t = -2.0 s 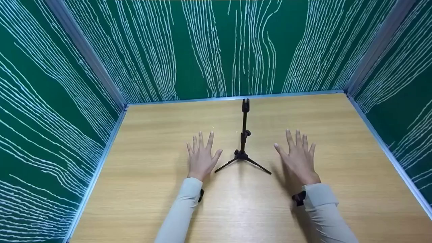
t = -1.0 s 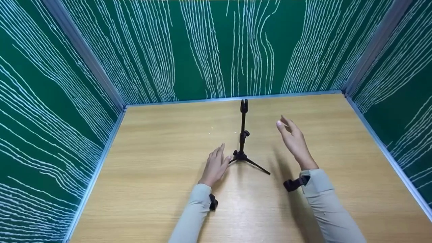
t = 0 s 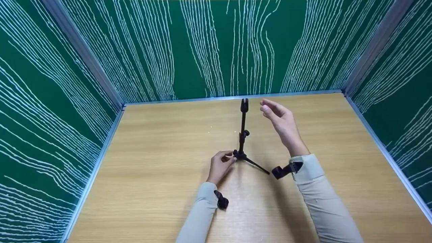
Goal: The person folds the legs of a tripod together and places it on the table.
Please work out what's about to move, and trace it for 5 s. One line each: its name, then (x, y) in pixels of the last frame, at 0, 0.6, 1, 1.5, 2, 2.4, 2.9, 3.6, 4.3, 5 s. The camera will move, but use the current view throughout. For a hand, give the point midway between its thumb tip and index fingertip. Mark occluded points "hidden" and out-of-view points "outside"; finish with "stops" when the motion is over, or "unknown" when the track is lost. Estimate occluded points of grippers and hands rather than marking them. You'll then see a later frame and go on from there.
right hand: (272, 102) (261, 99) (256, 100) (252, 99) (252, 101) (251, 105) (252, 107) stops

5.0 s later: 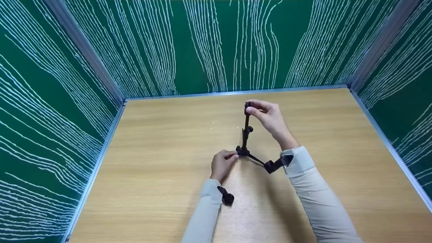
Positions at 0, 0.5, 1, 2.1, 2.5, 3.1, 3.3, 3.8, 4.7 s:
right hand: (255, 104) (254, 106) (254, 109) (254, 114) (254, 116) (253, 118) (254, 118) (253, 120) (252, 123)

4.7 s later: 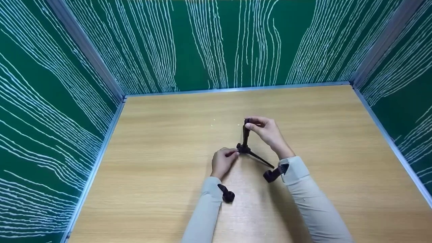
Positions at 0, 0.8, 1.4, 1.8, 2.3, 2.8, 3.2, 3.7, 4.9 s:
left hand: (247, 150) (249, 149) (250, 149) (251, 149) (251, 149) (251, 147) (250, 146) (250, 144) (250, 140)

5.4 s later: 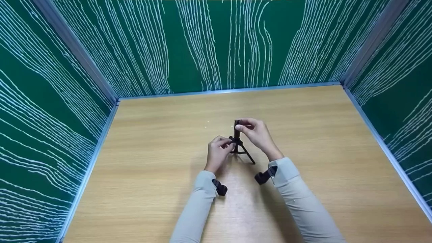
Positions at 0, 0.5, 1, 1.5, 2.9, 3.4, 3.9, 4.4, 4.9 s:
right hand: (245, 123) (244, 123) (244, 124) (243, 124) (243, 123) (244, 122) (247, 123) (253, 131) (256, 146)

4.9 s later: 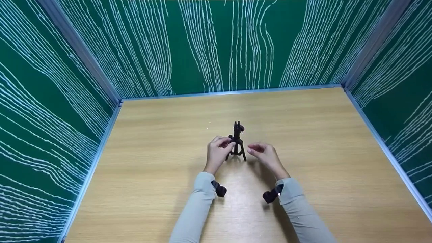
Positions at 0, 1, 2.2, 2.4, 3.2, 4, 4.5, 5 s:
right hand: (257, 147) (254, 157) (252, 157) (252, 157) (251, 160) (244, 164) (241, 164) (239, 163)

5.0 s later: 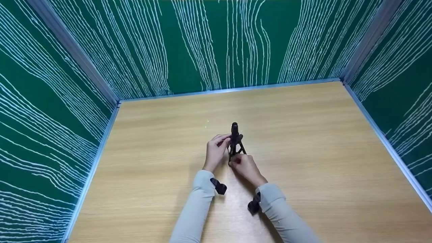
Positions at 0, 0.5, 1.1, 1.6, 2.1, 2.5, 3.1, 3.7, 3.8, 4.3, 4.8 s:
left hand: (239, 135) (236, 137) (239, 145) (241, 150) stops
right hand: (239, 161) (240, 160) (250, 155) (255, 152) (253, 151) (253, 151) (252, 151) stops

